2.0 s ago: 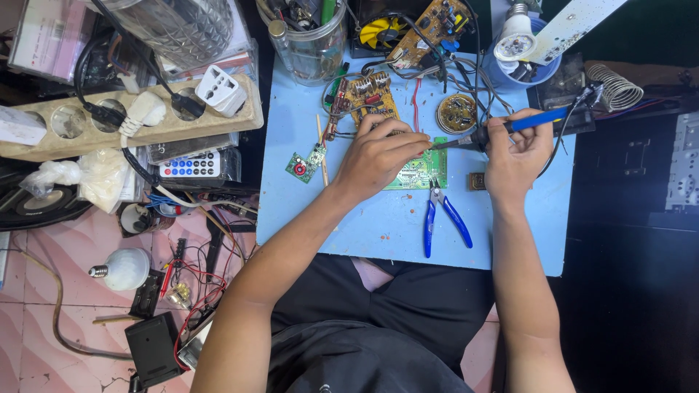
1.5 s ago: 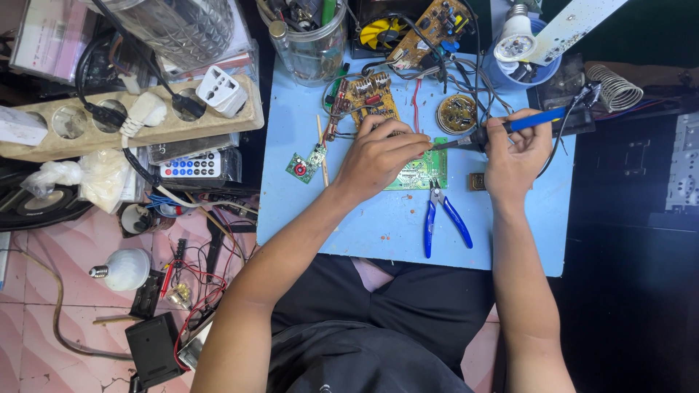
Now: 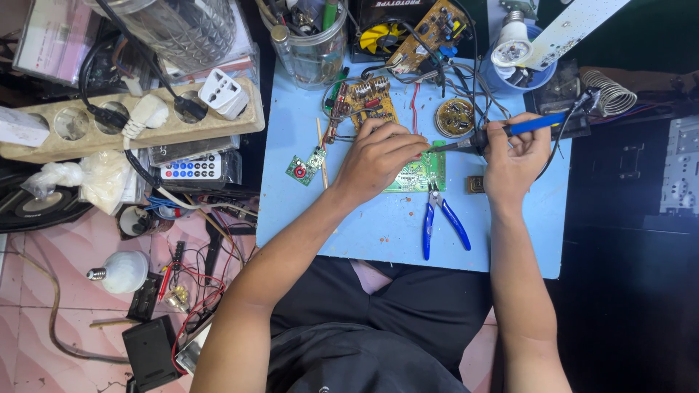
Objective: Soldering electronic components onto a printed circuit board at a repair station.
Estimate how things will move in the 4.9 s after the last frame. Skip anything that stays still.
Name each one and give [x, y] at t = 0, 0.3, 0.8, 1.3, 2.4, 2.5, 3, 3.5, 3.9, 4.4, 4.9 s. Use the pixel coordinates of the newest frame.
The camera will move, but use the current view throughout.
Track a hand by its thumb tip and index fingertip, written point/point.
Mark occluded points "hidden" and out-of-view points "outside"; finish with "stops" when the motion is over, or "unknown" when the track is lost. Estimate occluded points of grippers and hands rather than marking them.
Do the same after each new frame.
blue-handled soldering iron: [507, 130] [504, 131] [506, 131] [504, 131] [506, 130] [505, 130] [506, 131] [508, 131] [513, 134] [529, 137] [523, 147]
small red solder wire spool: hidden hidden hidden hidden hidden hidden hidden hidden [411, 147] [390, 116] [388, 126]
left hand: [422, 152]/[426, 150] [422, 152]/[426, 150] [422, 152]/[426, 149] [421, 153]/[426, 149] [418, 151]/[423, 149] [418, 152]/[423, 148] [419, 153]/[423, 151] [413, 151]/[423, 148] [409, 150]/[416, 141] [394, 125]/[387, 108] [393, 132]/[385, 117]
right hand: [496, 122]/[506, 120] [495, 123]/[507, 121] [497, 122]/[508, 120] [496, 123]/[508, 121] [495, 123]/[507, 122] [495, 123]/[505, 121] [496, 122]/[506, 120] [498, 123]/[508, 121] [510, 123]/[522, 123] [528, 126]/[540, 124] [517, 140]/[531, 139]

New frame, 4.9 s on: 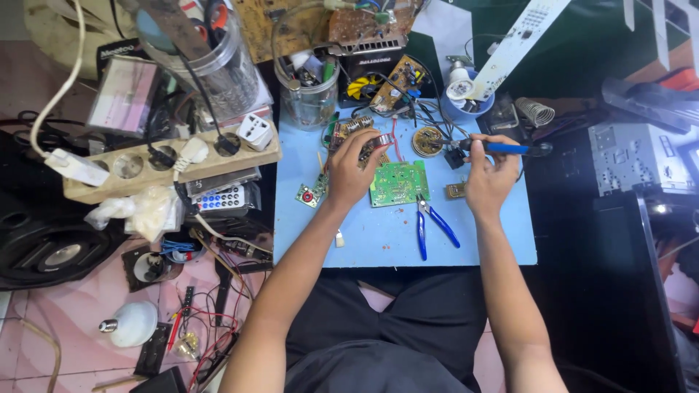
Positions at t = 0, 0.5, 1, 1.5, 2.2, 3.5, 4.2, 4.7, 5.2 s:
blue-handled soldering iron: [483, 145] [470, 141] [476, 139] [498, 137] [492, 136] [470, 146] stops
left hand: [387, 145]/[380, 135] [385, 148]/[377, 137] [382, 148]/[375, 138] [382, 148]/[377, 136] [384, 151]/[382, 140] [392, 151]/[391, 139] stops
right hand: [478, 141]/[487, 139] [464, 136]/[474, 133] [472, 134]/[479, 132] [505, 125]/[503, 128] [505, 125]/[496, 133] [470, 141]/[472, 140] stops

